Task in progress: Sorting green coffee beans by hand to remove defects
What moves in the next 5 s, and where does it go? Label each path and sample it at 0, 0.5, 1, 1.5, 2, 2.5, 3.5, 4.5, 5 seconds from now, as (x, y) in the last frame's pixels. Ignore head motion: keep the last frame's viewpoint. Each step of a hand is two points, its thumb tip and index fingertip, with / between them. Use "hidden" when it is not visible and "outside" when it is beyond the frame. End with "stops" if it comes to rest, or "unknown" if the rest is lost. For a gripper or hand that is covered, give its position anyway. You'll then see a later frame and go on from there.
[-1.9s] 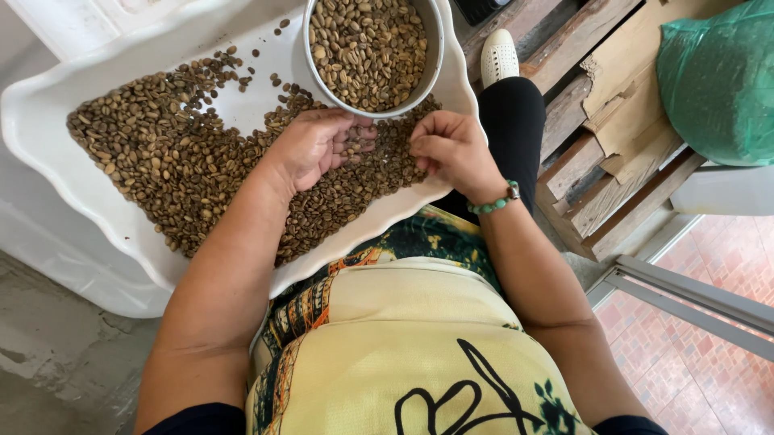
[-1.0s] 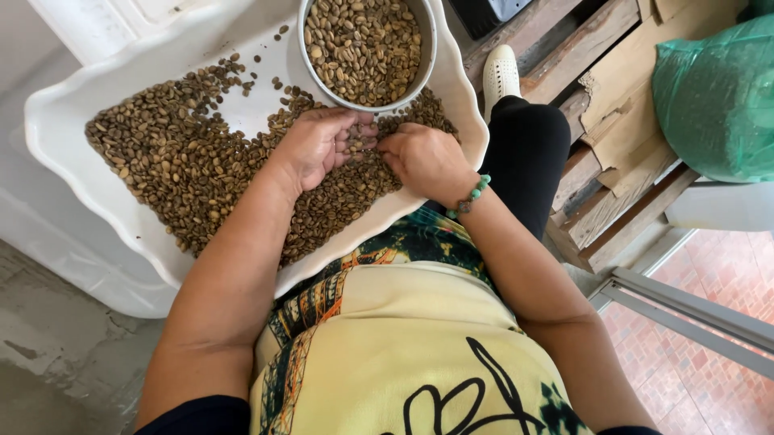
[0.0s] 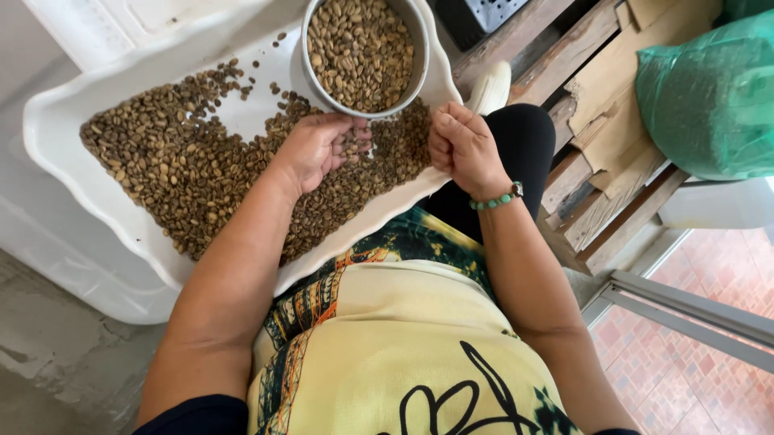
white scalloped plastic tray: (252, 135) (243, 152) (234, 223) (254, 147) (261, 129) (275, 139) (261, 130) (273, 130) (275, 127)
round metal tin of coffee beans: (364, 54) (360, 77) (325, 149) (363, 74) (371, 58) (378, 77) (370, 82) (371, 52) (373, 49)
small handful of coffee beans: (353, 144) (343, 170) (314, 218) (339, 160) (333, 145) hidden hidden hidden hidden
left hand: (348, 118)/(365, 120) (344, 136)/(360, 144) (309, 188)/(317, 186) (342, 128)/(354, 134) (338, 123)/(351, 125) (333, 130)/(337, 130) (327, 82)/(340, 51) (289, 83)/(300, 83) (315, 108)/(327, 106)
right hand: (440, 113)/(441, 128) (442, 159)/(445, 147) (412, 215)/(402, 196) (446, 170)/(435, 144) (445, 176)/(440, 145) (460, 173)/(449, 147) (453, 147)/(446, 119) (455, 116)/(451, 82) (450, 107)/(453, 82)

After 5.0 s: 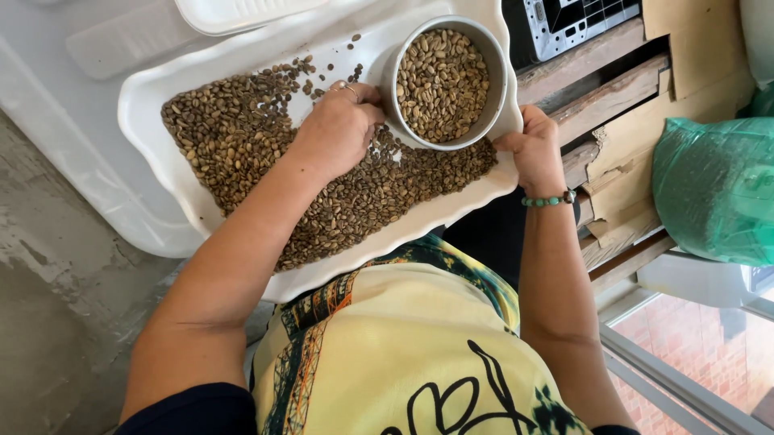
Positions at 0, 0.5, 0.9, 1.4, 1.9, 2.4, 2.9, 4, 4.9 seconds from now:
right hand: (496, 144)/(504, 121) (504, 137)/(505, 111) (530, 136)/(545, 132) (433, 159)/(433, 153) (394, 145)/(393, 149) (396, 147)/(394, 149) (384, 155)/(386, 157) (489, 160)/(495, 165) (448, 171)/(448, 168)

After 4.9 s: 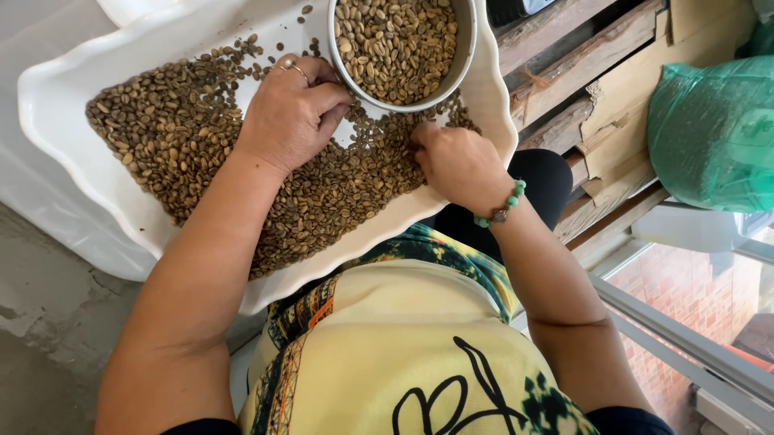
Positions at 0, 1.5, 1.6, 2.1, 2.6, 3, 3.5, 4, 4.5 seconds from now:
right hand: (425, 152)/(426, 149) (452, 122)/(443, 128) (426, 136)/(415, 144) (387, 144)/(390, 144) (434, 151)/(432, 157) (442, 148)/(432, 154) (388, 152)/(386, 148) (429, 145)/(430, 156) (427, 152)/(418, 155)

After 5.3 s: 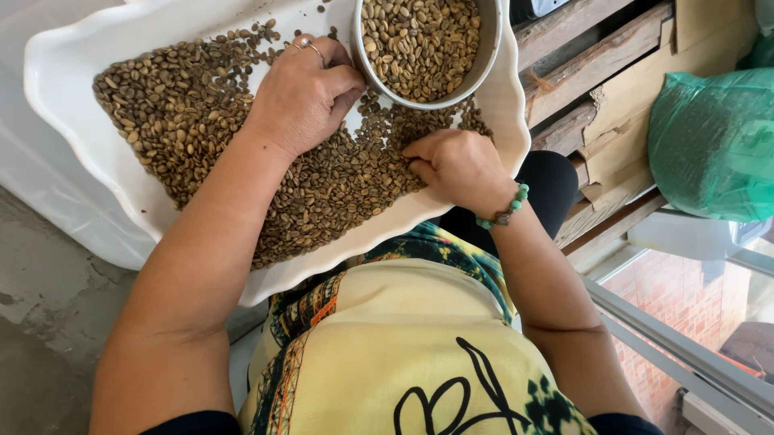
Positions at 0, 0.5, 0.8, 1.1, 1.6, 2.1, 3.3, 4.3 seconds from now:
round metal tin of coffee beans: (427, 39) (427, 39) (427, 39) (427, 39) (427, 39) (427, 39) (421, 37) (411, 35)
left hand: (354, 85)/(361, 87) (354, 86)/(363, 85) (352, 86)/(357, 86) (353, 85)/(362, 85) (354, 84)/(362, 86) (353, 85)/(360, 86) (352, 85)/(359, 87) (405, 179)/(422, 170)
right hand: (421, 167)/(412, 153) (422, 151)/(416, 153) (428, 149)/(416, 147) (423, 152)/(414, 146) (417, 152)/(418, 155) (415, 149)/(417, 154) (495, 114)/(499, 95) (488, 121)/(496, 98)

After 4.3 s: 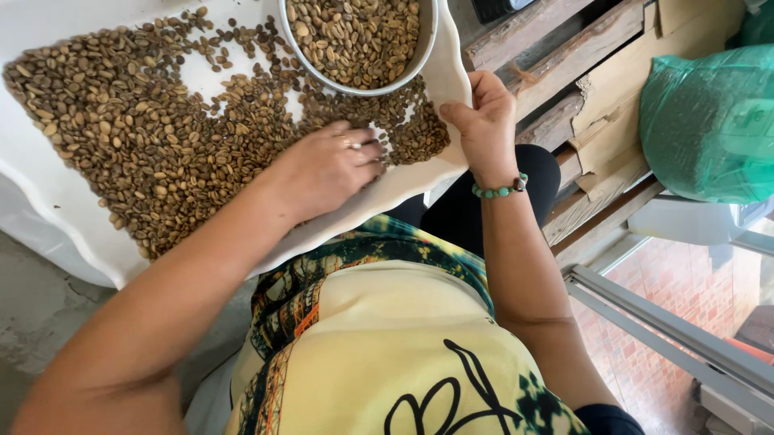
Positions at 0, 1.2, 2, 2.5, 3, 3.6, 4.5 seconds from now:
white scalloped plastic tray: (224, 103) (218, 110) (230, 105) (242, 101) (235, 101) stops
round metal tin of coffee beans: (358, 24) (358, 16) (367, 9) (377, 5) (365, 8) stops
left hand: (364, 173)/(382, 163) (319, 152)/(316, 91) (220, 23)/outside unknown
right hand: (446, 111)/(451, 86) (444, 105)/(451, 82) (448, 98)/(453, 76) (457, 92)/(468, 62) (351, 137)/(337, 121) (347, 131)/(346, 136) (357, 154)/(343, 149)

